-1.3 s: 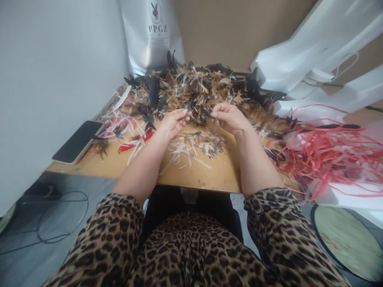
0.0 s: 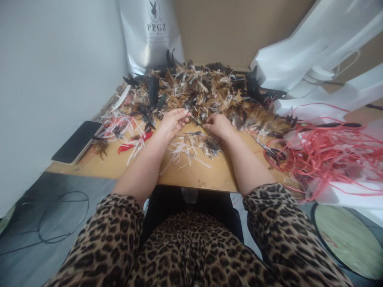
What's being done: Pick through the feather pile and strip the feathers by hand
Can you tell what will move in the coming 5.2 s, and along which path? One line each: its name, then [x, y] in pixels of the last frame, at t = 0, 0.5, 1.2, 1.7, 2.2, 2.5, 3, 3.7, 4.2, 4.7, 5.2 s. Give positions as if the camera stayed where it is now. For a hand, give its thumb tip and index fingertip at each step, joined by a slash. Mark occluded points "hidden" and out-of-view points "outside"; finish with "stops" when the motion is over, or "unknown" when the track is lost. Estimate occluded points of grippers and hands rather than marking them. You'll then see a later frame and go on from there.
small bunch of dark and tan feathers: [190, 107] [192, 107] [194, 110] [196, 114] [197, 115] [197, 115] [198, 119] [199, 123] [201, 124] [202, 129] [200, 121]
small brown feather: [202, 125] [205, 122] [202, 116] hidden hidden hidden hidden hidden hidden hidden hidden
left hand: [189, 112]/[186, 111] [191, 113]/[189, 112] [194, 114]/[191, 114] [195, 118]/[196, 118] [198, 122]/[196, 120] [199, 121]/[197, 120] [197, 118]/[194, 119] [197, 121]/[193, 120] [198, 125]/[196, 125] [200, 128]/[197, 127] [197, 121]/[192, 121]
right hand: [206, 126]/[207, 125] [209, 123]/[211, 122] [205, 113]/[207, 114] [198, 114]/[202, 117] [197, 115]/[202, 118] [197, 115]/[203, 118] [199, 119]/[202, 121] [204, 127]/[205, 127] [205, 126]/[207, 127] [207, 130]/[207, 129] [209, 129]/[208, 127]

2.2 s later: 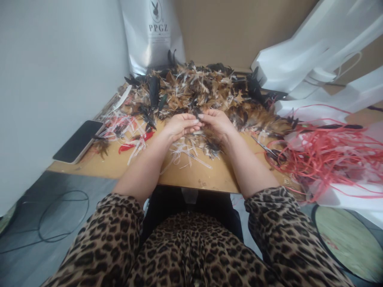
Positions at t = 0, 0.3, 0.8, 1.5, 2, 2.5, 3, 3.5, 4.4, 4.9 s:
small bunch of dark and tan feathers: [198, 116] [198, 115] [199, 119] [199, 123] [202, 125] [202, 129] [201, 121] [203, 122] [195, 113] [189, 108]
left hand: [199, 122]/[197, 120] [200, 122]/[198, 121] [198, 119]/[195, 119] [197, 121]/[194, 121] [199, 125]/[196, 125] [201, 129]/[198, 128] [198, 121]/[193, 121] [200, 123]/[196, 123] [192, 113]/[189, 114] [186, 107]/[183, 109]
right hand: [198, 116]/[203, 119] [198, 116]/[204, 119] [200, 119]/[202, 121] [205, 128]/[206, 128] [205, 127]/[208, 127] [207, 131]/[208, 130] [210, 130]/[209, 128] [206, 124]/[207, 124] [223, 119]/[224, 120] [198, 122]/[199, 121]

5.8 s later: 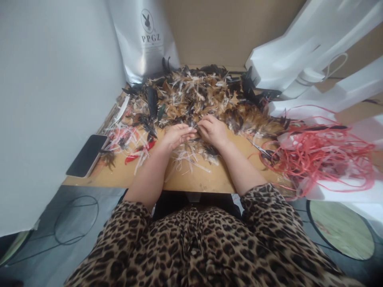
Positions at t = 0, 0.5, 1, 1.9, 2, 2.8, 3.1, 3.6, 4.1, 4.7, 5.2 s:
small bunch of dark and tan feathers: [194, 127] [192, 122] [194, 122] [188, 122] [188, 122] [191, 125] [193, 124] stops
left hand: [193, 129]/[190, 129] [190, 125]/[187, 124] [195, 128]/[191, 126] [188, 123]/[184, 124] [189, 124]/[185, 125] [192, 127]/[189, 127] [191, 127]/[189, 127] [194, 128]/[191, 128] [194, 129]/[192, 129] [193, 129]/[193, 129] [196, 131]/[195, 131]
right hand: [200, 126]/[198, 125] [200, 121]/[201, 120] [195, 124]/[197, 125] [201, 133]/[201, 135] [200, 132]/[201, 134] [194, 134]/[191, 131] [197, 125]/[199, 127] [196, 123]/[201, 127] [196, 123]/[201, 127] [195, 126]/[198, 127] [194, 126]/[197, 128]

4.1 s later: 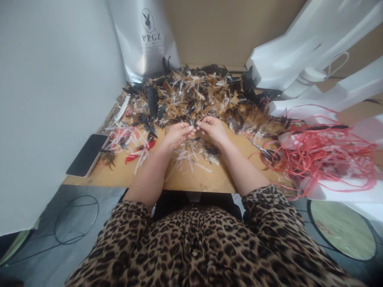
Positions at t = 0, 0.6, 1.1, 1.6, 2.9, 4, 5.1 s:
small bunch of dark and tan feathers: [194, 124] [194, 123] [195, 124] [188, 121] [186, 123] [190, 124] [195, 127]
left hand: [194, 128]/[193, 128] [193, 129]/[193, 128] [196, 130]/[195, 130] [187, 121]/[185, 123] [187, 122]/[183, 124] [190, 125]/[187, 126] [197, 130]/[195, 131]
right hand: [197, 122]/[202, 126] [196, 125]/[199, 127] [195, 125]/[198, 128] [208, 118]/[208, 118] [212, 119]/[211, 120] [209, 119]/[211, 123] [201, 120]/[203, 123]

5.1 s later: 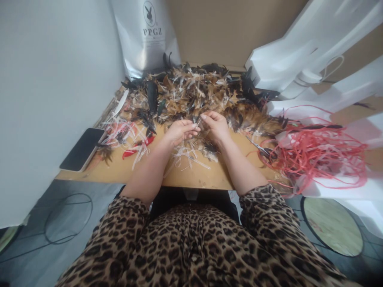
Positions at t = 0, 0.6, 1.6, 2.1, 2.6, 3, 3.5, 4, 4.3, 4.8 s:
pale cream feather: hidden hidden hidden hidden hidden hidden [200, 125] [200, 125] [200, 125] [205, 119]
right hand: [202, 115]/[204, 119] [203, 116]/[203, 118] [201, 118]/[201, 120] [197, 122]/[198, 122] [198, 120]/[200, 123] [197, 121]/[199, 123] [209, 120]/[208, 121] [206, 127]/[203, 124] [207, 123]/[205, 123] [205, 124]/[205, 125]

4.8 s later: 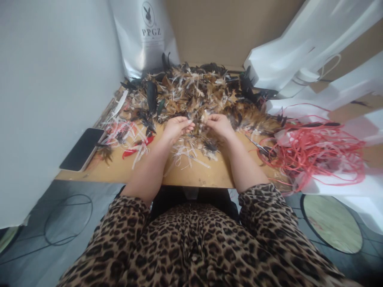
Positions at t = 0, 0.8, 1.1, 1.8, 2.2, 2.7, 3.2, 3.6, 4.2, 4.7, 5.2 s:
small bunch of dark and tan feathers: [194, 119] [196, 120] [196, 121] [197, 121] [197, 120] [196, 110] [193, 108] [188, 109] [195, 111] [198, 115] [198, 117]
pale cream feather: [204, 118] [206, 115] [203, 117] [207, 113] [210, 110] [200, 127] [196, 124] [193, 119] [201, 116] hidden hidden
left hand: [193, 121]/[190, 121] [194, 122]/[190, 122] [196, 124]/[194, 124] [197, 127]/[196, 127] [194, 125]/[191, 126] [193, 121]/[191, 121] [191, 118]/[189, 119] [188, 117]/[187, 115] [194, 120]/[192, 120] [196, 121]/[194, 123] [198, 124]/[197, 127]
right hand: [204, 122]/[204, 124] [205, 119]/[206, 119] [201, 122]/[202, 122] [198, 123]/[200, 123] [208, 115]/[210, 116] [201, 131]/[201, 132] [201, 126]/[202, 126] [194, 125]/[196, 120] [201, 116]/[203, 119] [197, 118]/[200, 121] [197, 119]/[200, 122]

